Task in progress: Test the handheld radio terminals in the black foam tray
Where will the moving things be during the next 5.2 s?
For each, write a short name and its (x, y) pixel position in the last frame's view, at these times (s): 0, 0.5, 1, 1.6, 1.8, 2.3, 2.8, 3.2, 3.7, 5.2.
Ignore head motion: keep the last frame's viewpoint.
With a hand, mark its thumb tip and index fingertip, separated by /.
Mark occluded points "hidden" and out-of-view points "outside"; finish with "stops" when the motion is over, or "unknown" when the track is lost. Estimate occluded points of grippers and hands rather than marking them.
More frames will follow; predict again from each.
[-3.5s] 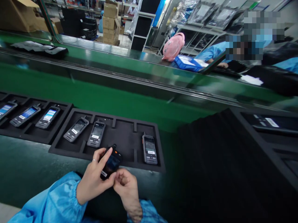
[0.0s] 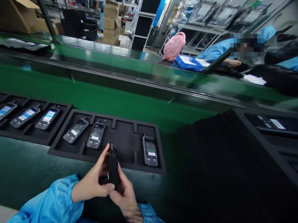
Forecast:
black handheld radio terminal: (113, 168) (113, 168) (116, 167) (114, 168) (113, 158) (126, 142) (123, 145) stops
black handheld radio terminal: (150, 151) (150, 151) (150, 151) (150, 151) (150, 151) (149, 148) (129, 158) (110, 159) (109, 164) (111, 163)
left hand: (112, 182)/(107, 146) (112, 180)/(107, 145) (112, 175)/(109, 146) (119, 187)/(110, 146) (116, 167)/(110, 137) (125, 146)/(123, 131) (120, 162)/(119, 147) (106, 153)/(109, 150) (110, 168)/(109, 152) (110, 175)/(104, 145)
right hand: (105, 195)/(113, 159) (105, 199)/(114, 158) (117, 180)/(115, 160) (118, 171)/(113, 158) (124, 164)/(119, 157) (143, 152)/(150, 145) (124, 164)/(131, 154) (113, 176)/(117, 163) (113, 179)/(113, 173) (109, 183)/(113, 160)

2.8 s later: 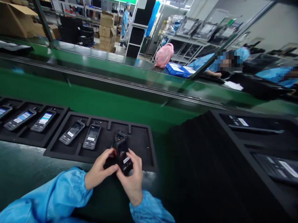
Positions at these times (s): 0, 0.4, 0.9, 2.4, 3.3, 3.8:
black handheld radio terminal: (123, 157) (106, 158) (105, 163) (106, 162) (105, 167) (106, 167)
left hand: (115, 162)/(115, 148) (102, 152)/(105, 150) (105, 168)/(104, 153) (106, 174)/(100, 146) (105, 184)/(100, 151) (103, 184)/(100, 151)
right hand: (119, 164)/(125, 153) (108, 176)/(112, 162) (109, 178)/(108, 171) (105, 181)/(109, 159) (102, 189)/(108, 163) (103, 189)/(109, 162)

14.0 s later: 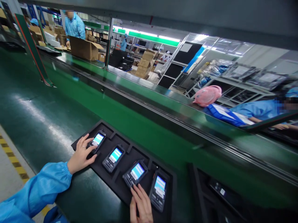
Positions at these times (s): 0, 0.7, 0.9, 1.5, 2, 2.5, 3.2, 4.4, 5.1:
left hand: (93, 151)/(96, 147) (92, 150)/(96, 148) (92, 150)/(96, 148) (91, 150)/(96, 149) (91, 150)/(96, 148) (103, 143)/(104, 137) (98, 143)/(100, 136) (95, 146)/(98, 139) (123, 189)/(131, 183)
right hand: (134, 198)/(127, 188) (113, 174)/(112, 164) (112, 174)/(111, 165) (113, 173)/(111, 164) (114, 174)/(111, 165) (120, 163)/(124, 153) (116, 162)/(120, 154) (124, 167)/(120, 158) (159, 215)/(160, 202)

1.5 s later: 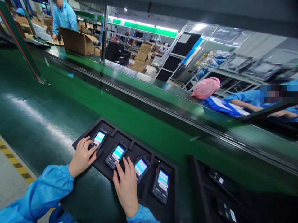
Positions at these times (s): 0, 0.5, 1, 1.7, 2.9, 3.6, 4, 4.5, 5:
left hand: (93, 149)/(97, 147) (93, 149)/(97, 147) (104, 141)/(105, 134) (99, 141)/(101, 134) (97, 144)/(99, 138) (127, 185)/(135, 179) (130, 182)/(136, 179) stops
right hand: (117, 170)/(114, 162) (117, 171)/(114, 162) (123, 160)/(126, 150) (118, 159)/(123, 150) (127, 164)/(123, 155) (163, 207)/(163, 195) (160, 205)/(159, 191) (159, 202)/(157, 190) (160, 199)/(157, 188)

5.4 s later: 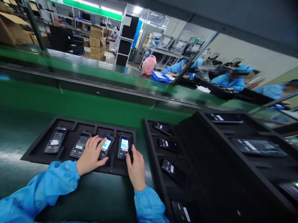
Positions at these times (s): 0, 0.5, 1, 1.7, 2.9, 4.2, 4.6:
left hand: (104, 153)/(106, 139) (109, 153)/(109, 142) (108, 153)/(109, 140) (105, 150)/(106, 144) (101, 153)/(104, 149) (100, 155)/(105, 153) (100, 156)/(104, 150)
right hand: (128, 153)/(130, 144) (128, 146)/(128, 138) (128, 146)/(126, 140) (130, 146)/(127, 140) (131, 148)/(125, 145) (116, 145)/(111, 140) (114, 146)/(110, 141)

